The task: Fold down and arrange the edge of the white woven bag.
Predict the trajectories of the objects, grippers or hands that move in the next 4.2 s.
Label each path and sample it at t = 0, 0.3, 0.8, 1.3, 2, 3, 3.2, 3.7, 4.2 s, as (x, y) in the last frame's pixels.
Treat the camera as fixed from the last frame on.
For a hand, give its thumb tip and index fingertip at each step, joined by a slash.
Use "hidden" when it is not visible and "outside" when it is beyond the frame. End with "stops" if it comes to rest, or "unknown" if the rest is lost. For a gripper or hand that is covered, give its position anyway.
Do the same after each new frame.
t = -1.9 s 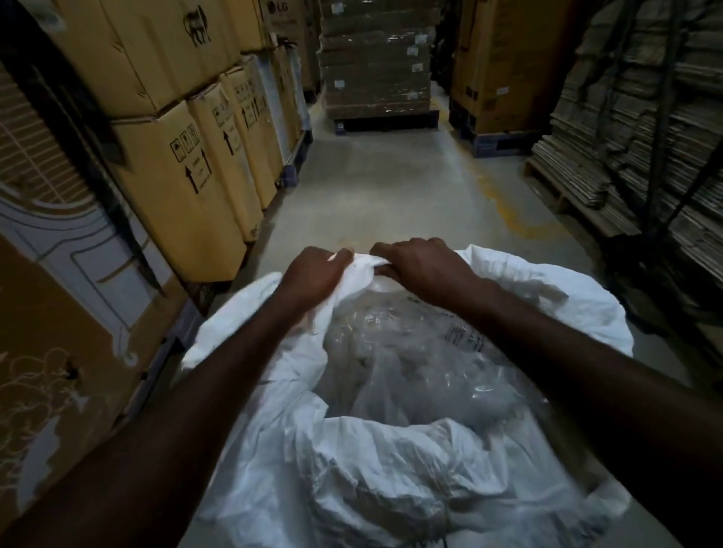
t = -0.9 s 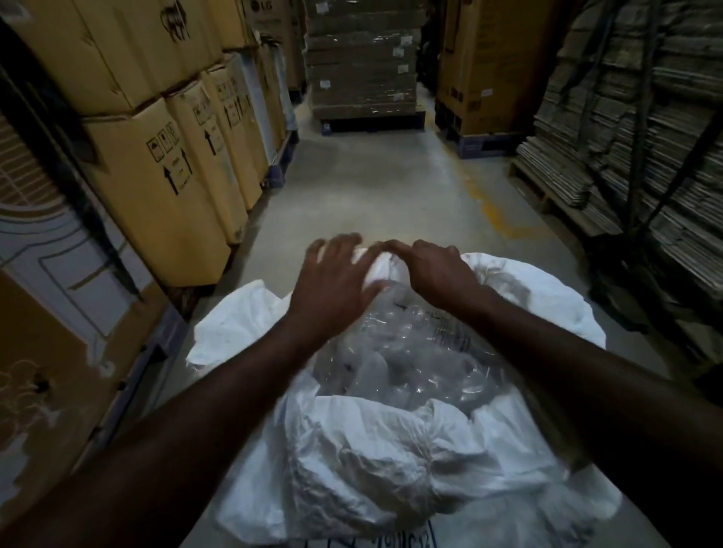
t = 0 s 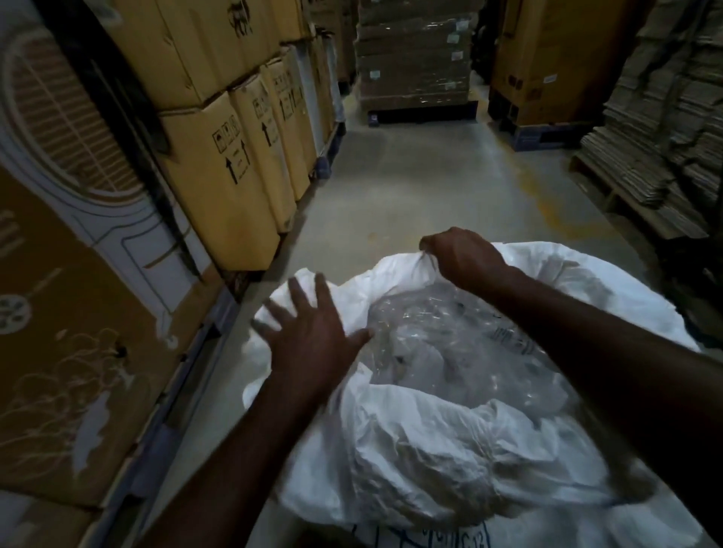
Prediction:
white woven sack filled with clear plastic: (458, 395) (467, 405) (498, 409) (505, 412) (504, 422) (488, 433) (484, 439) (486, 451) (480, 443)
left hand: (371, 329)/(315, 277) (324, 316)/(325, 351) unknown
right hand: (438, 254)/(424, 248) (442, 257)/(427, 253) (363, 338)/(302, 311) (351, 330)/(351, 323) (317, 394)/(326, 310) (412, 449)/(379, 394) (405, 447)/(380, 392) (379, 469)/(389, 417) (426, 526)/(403, 458)

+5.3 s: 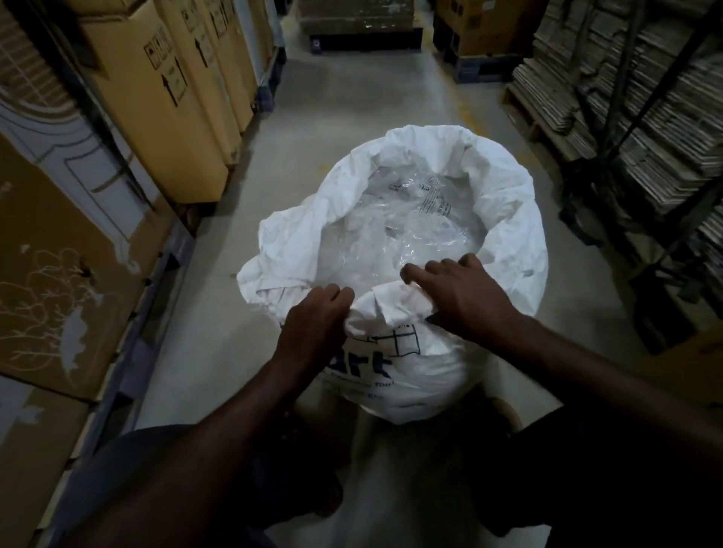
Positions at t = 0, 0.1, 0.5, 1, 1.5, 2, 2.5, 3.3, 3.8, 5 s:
white woven sack filled with clear plastic: (404, 268) (404, 268) (402, 270) (409, 266) (400, 264) (409, 258) (408, 267) (393, 264) (387, 273) (388, 272)
left hand: (335, 321)/(341, 308) (354, 329)/(350, 305) (418, 334)/(405, 310) (413, 342)/(425, 328) (504, 324)/(483, 294) (526, 336)/(518, 312) (480, 243)/(529, 206) (524, 193)/(528, 170) (467, 184)/(489, 168) (399, 177)/(430, 153)
right hand: (426, 312)/(414, 281) (442, 300)/(430, 285) (438, 322)/(435, 311) (493, 289)/(521, 249) (518, 284)/(518, 250) (519, 270)/(529, 250) (556, 278)/(536, 241) (538, 248)/(530, 226) (520, 234)/(524, 206) (488, 204)/(478, 178)

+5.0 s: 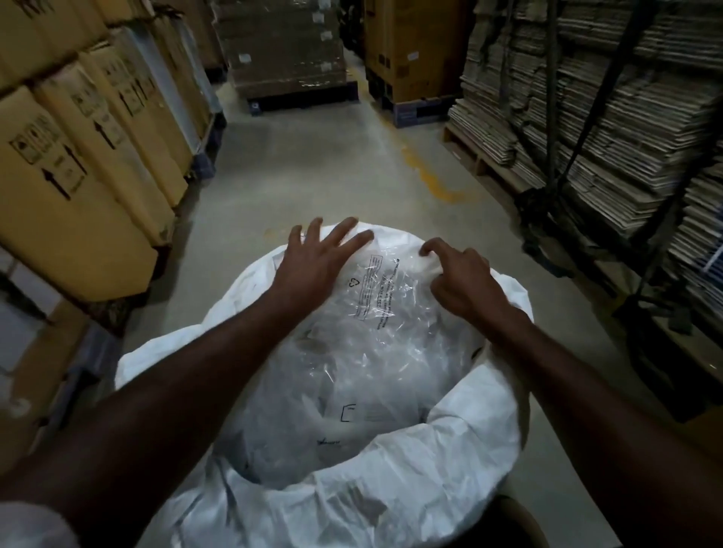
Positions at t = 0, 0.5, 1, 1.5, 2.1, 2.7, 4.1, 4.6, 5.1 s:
white woven sack filled with clear plastic: (333, 393) (337, 389) (337, 380) (347, 377) (363, 385) (382, 378) (365, 382) (352, 402) (352, 403)
left hand: (330, 264)/(363, 231) (335, 218)/(347, 216) (303, 271)/(324, 246) (261, 248)/(280, 217) (242, 321)/(212, 268) (215, 300)/(224, 303) (206, 399)/(151, 349) (128, 359)/(166, 343) (159, 356)/(135, 319)
right hand: (445, 286)/(426, 254) (358, 246)/(349, 231) (360, 245)/(362, 240) (310, 261)/(280, 231) (315, 251)/(301, 248) (258, 292)/(227, 281) (218, 320)/(194, 328) (136, 445)/(156, 350) (167, 451)/(165, 411)

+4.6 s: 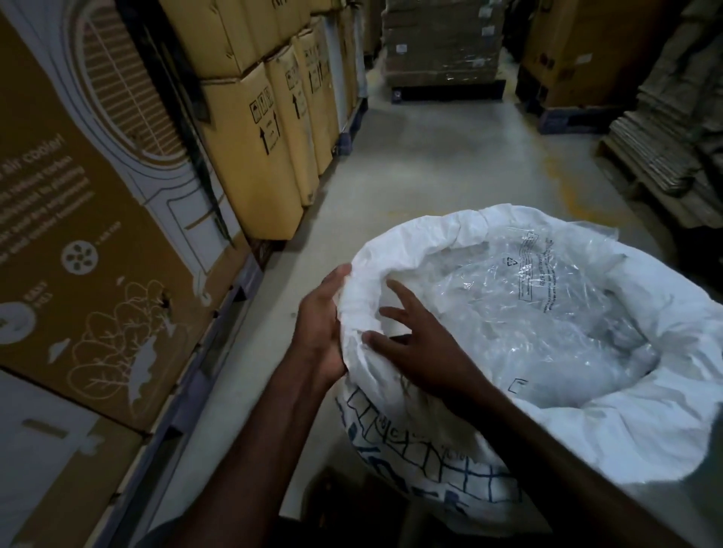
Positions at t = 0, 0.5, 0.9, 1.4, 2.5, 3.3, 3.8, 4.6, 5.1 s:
white woven sack filled with clear plastic: (525, 359) (523, 361) (519, 362) (530, 363) (522, 381) (512, 373) (506, 375) (504, 370) (498, 365)
left hand: (351, 276)/(367, 274) (380, 279)/(363, 249) (374, 326)/(371, 299) (385, 302)/(361, 279) (492, 419)/(487, 344) (485, 428)/(499, 411) (529, 466)/(510, 417) (552, 467)/(582, 462) (571, 484)/(601, 480)
right hand: (363, 333)/(382, 274) (366, 349)/(369, 321) (355, 388)/(382, 321) (444, 407)/(428, 343) (533, 436)/(512, 424) (544, 454)/(540, 411) (593, 506)/(563, 432) (648, 444)/(636, 387) (686, 365)/(660, 345)

